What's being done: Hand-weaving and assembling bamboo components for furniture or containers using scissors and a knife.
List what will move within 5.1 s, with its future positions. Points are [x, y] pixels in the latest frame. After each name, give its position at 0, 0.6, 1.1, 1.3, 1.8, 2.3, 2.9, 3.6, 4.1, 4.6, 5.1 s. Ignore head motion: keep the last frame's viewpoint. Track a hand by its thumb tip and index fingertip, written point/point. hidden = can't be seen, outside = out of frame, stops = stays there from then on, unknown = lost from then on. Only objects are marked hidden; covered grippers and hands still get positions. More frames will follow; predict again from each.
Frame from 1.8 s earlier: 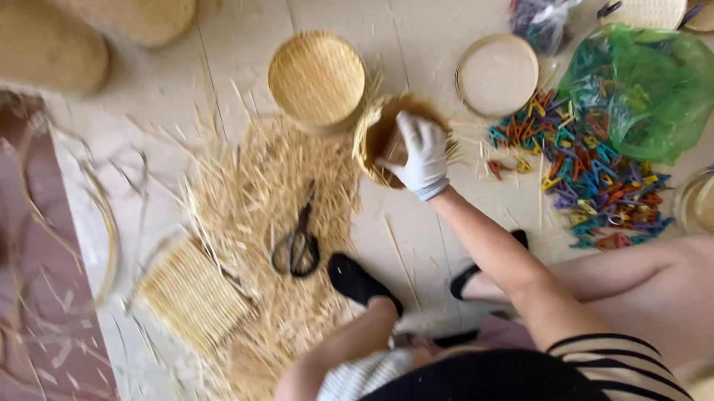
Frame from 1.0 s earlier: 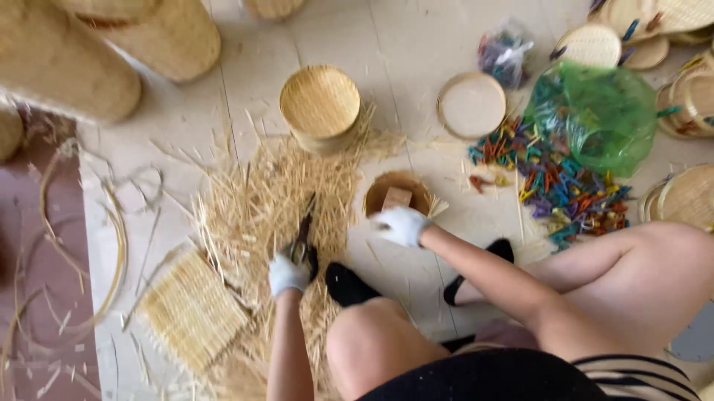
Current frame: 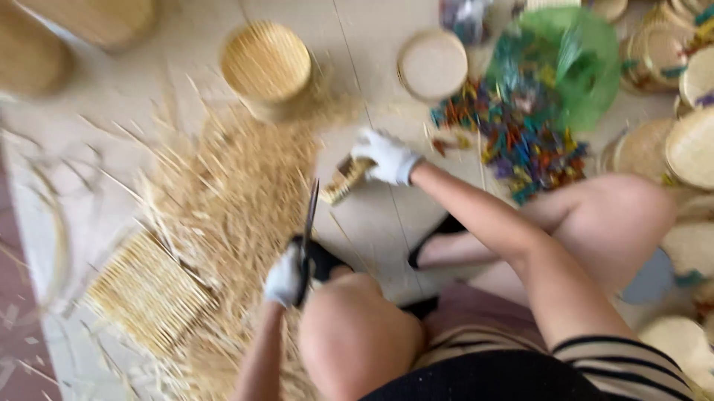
black-handled scissors: [306, 237] [337, 222] [343, 227] [342, 227] stops
left hand: [308, 261]/[299, 254] [332, 239]/[324, 231] [333, 250]/[328, 245] [332, 244]/[330, 247] [335, 241]/[330, 244] [330, 245]/[330, 246] [331, 247]/[327, 243] [333, 247]/[331, 253] [329, 248]/[328, 248] [323, 252]/[319, 252] [325, 247]/[323, 255]
right hand: [368, 176]/[355, 156] [370, 194]/[351, 175] [373, 197]/[364, 157] [375, 190]/[367, 153] [372, 189]/[369, 127] [372, 189]/[361, 138] [371, 200]/[366, 171] [374, 191]/[372, 132] [366, 192]/[355, 150] [371, 195]/[363, 150] [372, 188]/[371, 129]

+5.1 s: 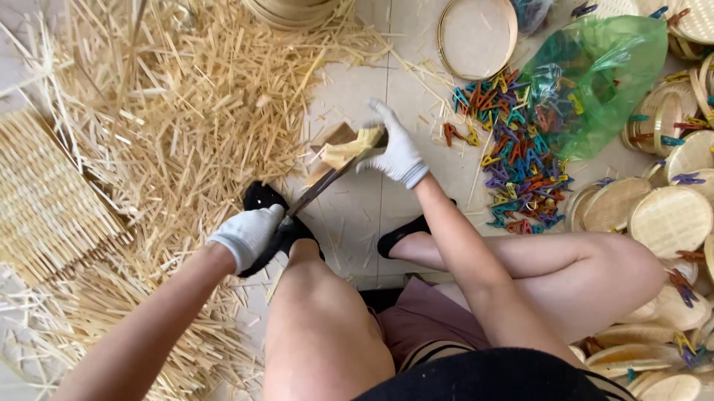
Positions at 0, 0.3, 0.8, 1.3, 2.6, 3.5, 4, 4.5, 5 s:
black-handled scissors: [299, 205] [303, 202] [305, 205] [305, 206] [310, 206] [210, 181] [187, 170] stops
wooden disc mold with block handle: [338, 146] [338, 147] [346, 147] [345, 149] [340, 160] [380, 141] [366, 126] stops
round woven bamboo tray: [349, 153] [346, 157] [350, 165] [350, 165] [344, 173] [380, 143] [365, 128] stops
left hand: [279, 222]/[272, 228] [286, 224]/[281, 220] [288, 214]/[283, 220] [289, 218]/[288, 217] [295, 228]/[286, 218] [211, 203]/[199, 211] [203, 194]/[182, 197] [186, 236]/[176, 233] [313, 113]/[315, 103]
right hand: [352, 170]/[372, 102] [346, 179]/[372, 113] [352, 173]/[375, 119] [353, 176]/[366, 140] [346, 182]/[361, 147] [391, 154]/[403, 138] [467, 165]/[468, 139] [582, 251]/[581, 238] [386, 113]/[387, 100]

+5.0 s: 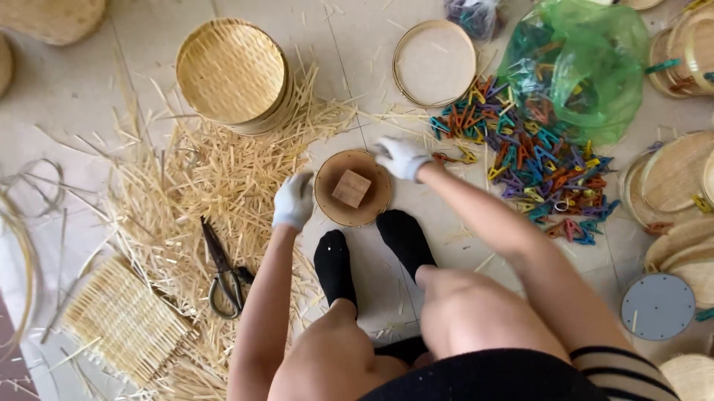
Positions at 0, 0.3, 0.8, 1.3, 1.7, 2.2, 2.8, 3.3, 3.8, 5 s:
wooden disc mold with block handle: [353, 188] [358, 198] [352, 195] [358, 200] [356, 194] [340, 187] [218, 188] stops
round woven bamboo tray: [353, 189] [358, 196] [351, 190] [357, 194] [360, 203] [368, 208] [354, 204] [355, 202] stops
left hand: [310, 186]/[311, 177] [326, 175]/[324, 173] [324, 175]/[333, 178] [329, 177]/[326, 177] [365, 214]/[374, 190] [353, 196]/[335, 171] [315, 202]/[316, 197] [321, 201]/[317, 199] [321, 208]/[316, 204] [321, 181]/[319, 175]
right hand: [377, 161]/[378, 148] [363, 162]/[365, 159] [354, 162]/[360, 168] [359, 162]/[357, 164] [365, 168]/[361, 168] [365, 163]/[360, 164] [325, 180]/[326, 180] [344, 165]/[344, 161] [372, 167]/[374, 163] [380, 166]/[383, 162]

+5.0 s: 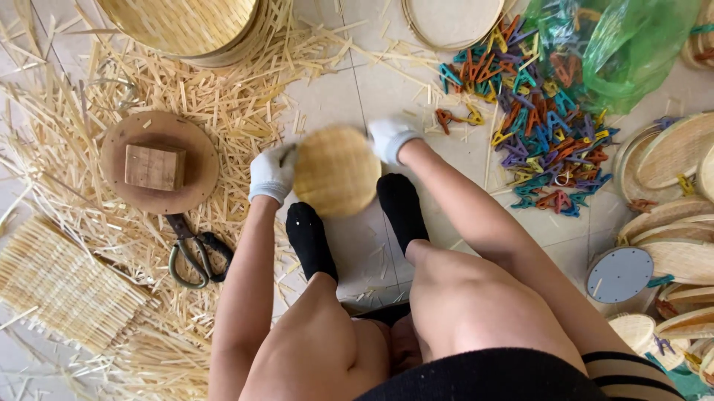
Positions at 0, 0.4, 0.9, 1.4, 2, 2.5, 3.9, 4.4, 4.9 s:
round woven bamboo tray: [336, 172] [342, 181] [337, 176] [335, 172] [319, 121] outside outside stops
square woven bamboo mat: [69, 282] [69, 282] [69, 282] [69, 282] [69, 282] [69, 282] [46, 292] outside [315, 141]
left hand: [295, 151]/[292, 142] [308, 157]/[305, 152] [296, 155]/[292, 149] [298, 156]/[290, 149] [263, 133]/[246, 106] outside [115, 269]/[80, 279] outside/[40, 392] [222, 213]/[215, 193]
right hand: [365, 134]/[369, 128] [323, 138]/[323, 135] [354, 145]/[363, 137] [332, 127]/[334, 128] [377, 92]/[378, 81] [354, 193]/[354, 189] [357, 197]/[355, 191] [346, 198]/[339, 177] [392, 149]/[369, 128]

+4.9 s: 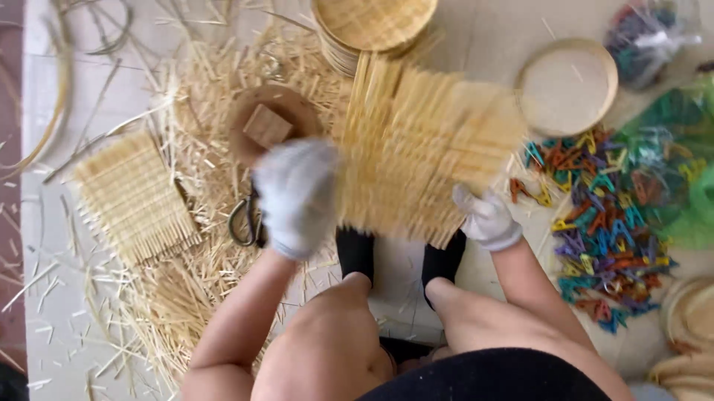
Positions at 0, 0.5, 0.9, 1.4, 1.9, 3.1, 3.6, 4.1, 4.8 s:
wooden disc mold with block handle: [271, 125] [306, 123] [401, 189] [403, 183] [402, 182] [397, 195] [395, 197] hidden hidden
square woven bamboo mat: [422, 150] [389, 189] [391, 183] [393, 183] [393, 181] [398, 182] [399, 185] [412, 165] [419, 179]
left hand: [329, 176]/[336, 158] [318, 144]/[304, 101] [406, 209]/[410, 170] [407, 203]/[414, 164] [405, 205]/[414, 165] [340, 230]/[335, 233] [269, 233]/[271, 231] [268, 225]/[263, 215] [394, 197]/[410, 177]
right hand: [457, 190]/[443, 168] [421, 204]/[422, 194] [432, 194]/[422, 191] [435, 192]/[423, 190] [435, 193]/[425, 192] [422, 201]/[415, 186] [421, 203]/[415, 188] [419, 195]/[405, 182] [428, 204]/[431, 169]

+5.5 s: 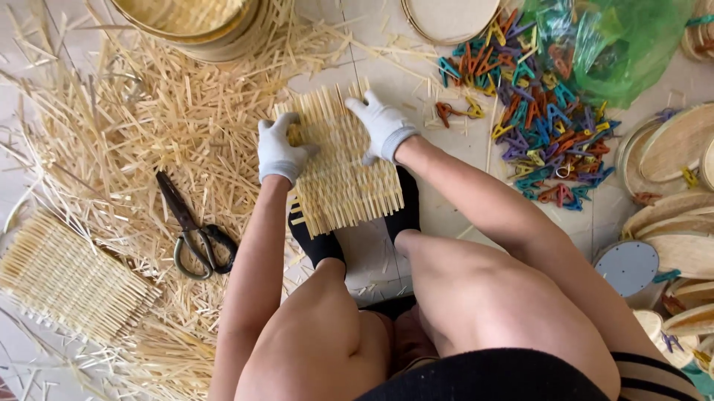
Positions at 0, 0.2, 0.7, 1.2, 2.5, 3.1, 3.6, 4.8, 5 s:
square woven bamboo mat: [336, 157] [334, 153] [329, 135] [323, 130] [326, 130] [327, 140] [321, 134] [319, 144] [317, 138]
left hand: [318, 150]/[297, 115] [318, 147]/[297, 118] [307, 142]/[309, 127] [323, 194]/[320, 138] [356, 196]/[348, 153] [354, 193]/[347, 151] [301, 152]/[281, 135] [297, 157]/[292, 143] [294, 155]/[290, 141]
right hand: [368, 163]/[350, 98] [368, 162]/[350, 99] [363, 140]/[347, 107] [367, 184]/[357, 128] [359, 189]/[358, 142] [302, 134]/[305, 105] [346, 132]/[370, 111] [419, 29]/[419, 15] [419, 13]/[417, 10]

